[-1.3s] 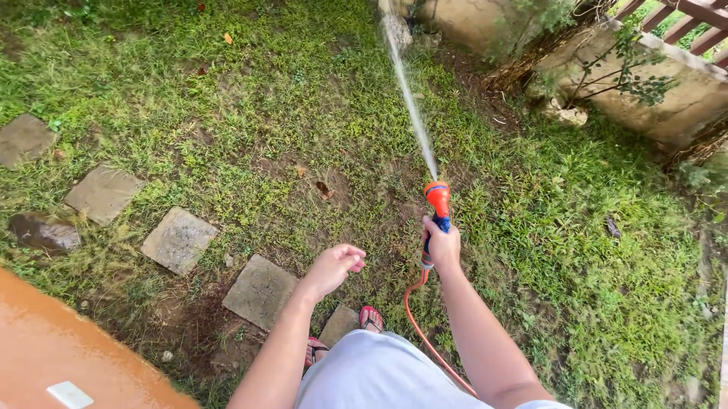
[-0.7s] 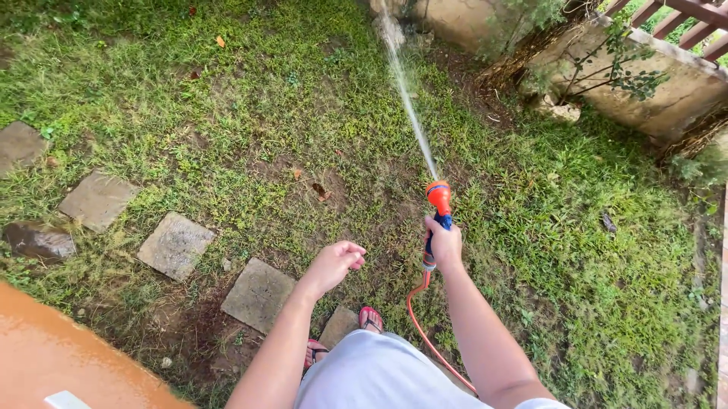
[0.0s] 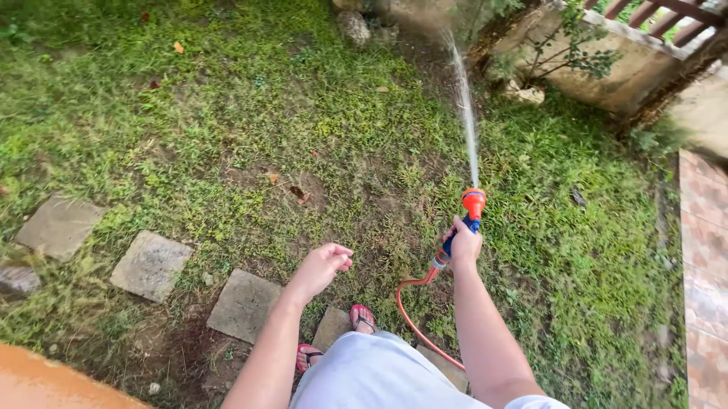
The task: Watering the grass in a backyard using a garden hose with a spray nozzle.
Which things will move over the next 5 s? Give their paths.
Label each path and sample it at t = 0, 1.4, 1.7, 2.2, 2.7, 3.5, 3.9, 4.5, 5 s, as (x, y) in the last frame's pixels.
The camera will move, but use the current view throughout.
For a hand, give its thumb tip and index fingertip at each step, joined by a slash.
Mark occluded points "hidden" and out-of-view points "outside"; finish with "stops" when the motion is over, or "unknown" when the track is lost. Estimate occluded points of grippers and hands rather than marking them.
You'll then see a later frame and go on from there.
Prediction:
orange and blue garden hose spray nozzle: (471, 219) (578, 281) (565, 273) (459, 226) (445, 219) (469, 230) (480, 235) (400, 238) (406, 293)
left hand: (343, 257)/(351, 255) (438, 252)/(443, 255) (421, 252)/(429, 255) (389, 253)/(397, 254) (372, 254)/(378, 254) (356, 260)/(363, 259) (363, 263)/(369, 261) (375, 256)/(373, 256) (361, 286)/(361, 289)
right hand: (456, 216)/(455, 226) (563, 270)/(558, 277) (550, 264)/(546, 272) (444, 227)/(445, 237) (430, 222)/(431, 231) (453, 228)/(452, 237) (463, 232)/(462, 239) (391, 246)/(398, 256) (401, 298)/(405, 300)

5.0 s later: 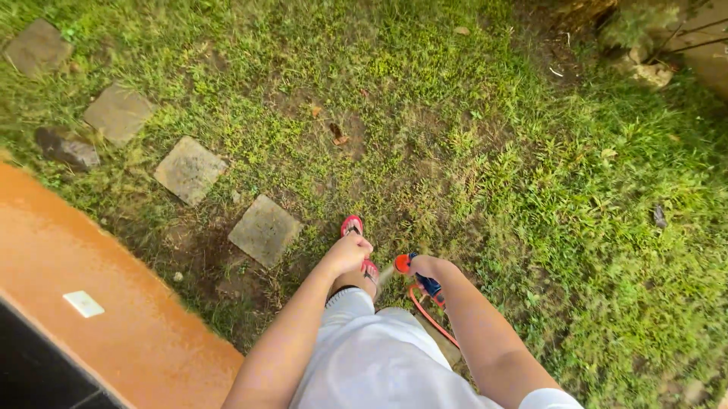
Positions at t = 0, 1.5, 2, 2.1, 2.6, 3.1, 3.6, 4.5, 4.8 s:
orange and blue garden hose spray nozzle: (416, 269) (263, 141) (228, 114) (216, 99) (128, 4) outside (48, 9) (53, 12) (74, 11)
left hand: (369, 250)/(368, 252) (216, 108)/(220, 113) (206, 97)/(213, 102) (196, 93)/(201, 94) (103, 35)/(116, 40) (22, 5)/(34, 9) (0, 3)/(10, 6) (10, 11)/(42, 15) (20, 10)/(54, 15)
right hand: (409, 273)/(413, 276) (258, 155)/(268, 163) (222, 129)/(232, 133) (209, 114)/(219, 117) (126, 23)/(134, 25) outside (40, 21)/(50, 26) (44, 26)/(52, 26) (64, 24)/(76, 29)

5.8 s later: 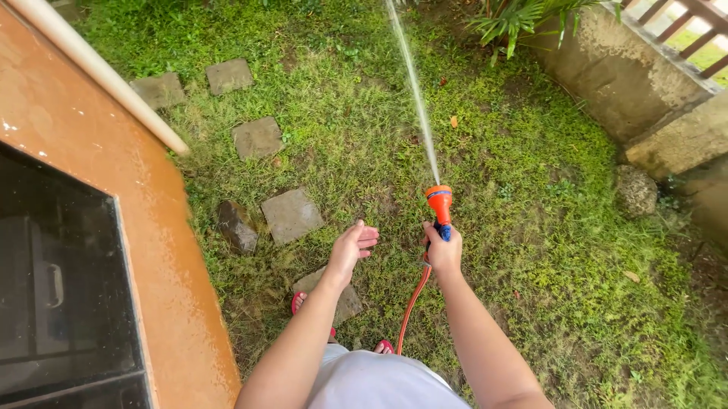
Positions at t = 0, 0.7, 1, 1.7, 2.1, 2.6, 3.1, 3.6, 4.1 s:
orange and blue garden hose spray nozzle: (442, 220) (462, 224) (454, 226) (399, 223) (365, 228) (372, 230) (375, 227) (376, 228) (387, 227)
left hand: (359, 223)/(377, 230) (375, 223)/(392, 232) (374, 222)/(391, 231) (343, 224)/(360, 230) (319, 230)/(339, 234) (329, 225)/(347, 231) stops
right hand: (426, 225)/(429, 234) (444, 226)/(445, 235) (437, 228)/(437, 236) (385, 230)/(390, 239) (354, 241)/(359, 246) (361, 242)/(368, 251) (364, 240)/(370, 249) (364, 241)/(371, 250) (375, 238)/(382, 247)

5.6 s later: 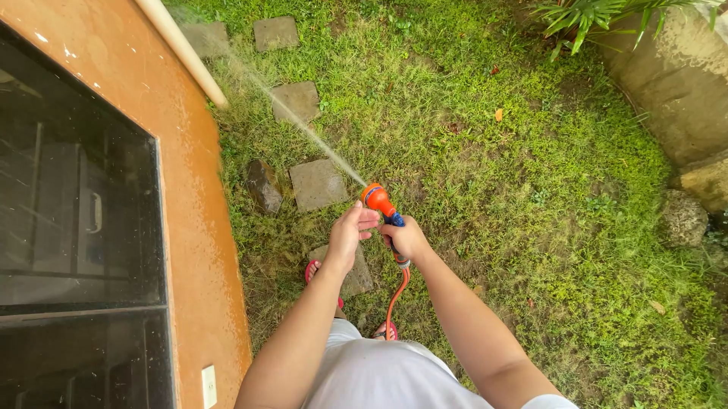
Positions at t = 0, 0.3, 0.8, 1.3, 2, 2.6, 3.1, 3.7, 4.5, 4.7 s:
orange and blue garden hose spray nozzle: (390, 215) (395, 215) (401, 214) (439, 211) (435, 218) (398, 271) (416, 278) (424, 255) (442, 240) (440, 237)
left hand: (356, 204)/(374, 213) (357, 204)/(374, 214) (360, 205)/(377, 215) (368, 207)/(385, 219) (373, 210)/(389, 221) (345, 225)/(362, 233) (370, 228)/(382, 240) (418, 188)/(415, 193) (416, 247)/(430, 255) (412, 252)/(428, 244)
right hand: (381, 229)/(384, 235) (383, 228)/(388, 234) (389, 227)/(393, 234) (422, 220)/(424, 230) (423, 227)/(424, 237) (391, 277)/(396, 282) (408, 297)/(409, 299) (410, 260)/(412, 269) (426, 235)/(425, 245) (422, 233)/(420, 244)

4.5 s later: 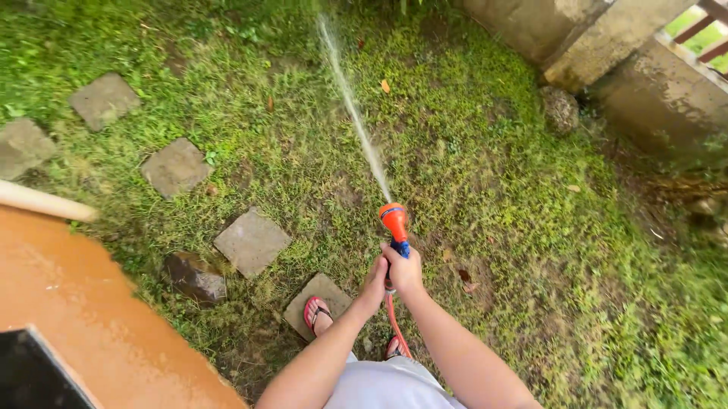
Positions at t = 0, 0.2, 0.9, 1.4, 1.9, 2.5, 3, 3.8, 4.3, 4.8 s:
orange and blue garden hose spray nozzle: (400, 240) (398, 240) (394, 269) (410, 307) (344, 268) (377, 261) (367, 243) (371, 243) (377, 247) (387, 247)
left hand: (380, 258)/(394, 255) (384, 274)/(389, 250) (410, 312)/(402, 295) (412, 353)/(395, 346) (363, 307)/(349, 309) (390, 304)/(379, 301) (383, 287)/(372, 283) (385, 289)/(374, 286) (389, 294)/(380, 291) (398, 294)/(388, 290)
right hand: (383, 244)/(387, 253) (379, 246)/(383, 257) (408, 257)/(388, 259) (405, 162)/(390, 160) (418, 203)/(411, 210) (454, 221)/(415, 243) (440, 236)/(419, 256) (446, 242)/(431, 260) (448, 244)/(433, 261) (452, 246)/(437, 263)

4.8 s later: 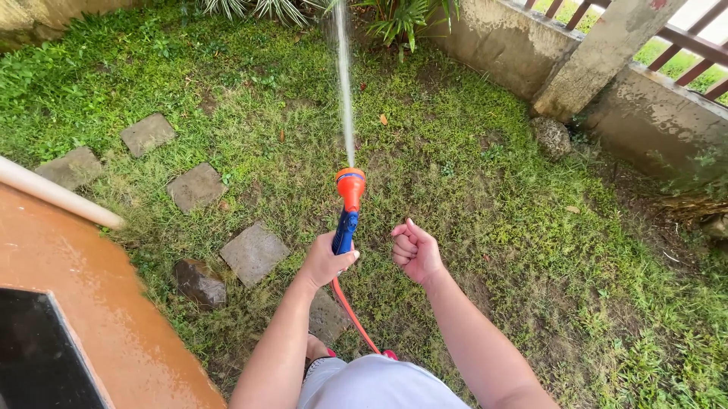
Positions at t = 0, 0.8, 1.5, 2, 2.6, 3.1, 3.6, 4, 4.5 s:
orange and blue garden hose spray nozzle: (349, 212) (361, 215) (368, 221) (370, 217) (363, 213) (391, 241) (439, 285) (407, 240) (463, 242)
left hand: (358, 255)/(350, 252) (365, 258)/(357, 257) (368, 265)/(360, 263) (368, 262)/(359, 261) (360, 255)/(352, 260) (379, 282)/(372, 284) (414, 319)/(403, 313) (401, 277)/(393, 274) (442, 283)/(432, 281)
right hand: (411, 219)/(397, 233) (419, 219)/(405, 232) (419, 223)/(405, 235) (420, 223)/(406, 236) (422, 223)/(408, 236) (444, 227)/(432, 235) (494, 250)/(486, 255) (499, 253)/(491, 257) (490, 249)/(482, 253)

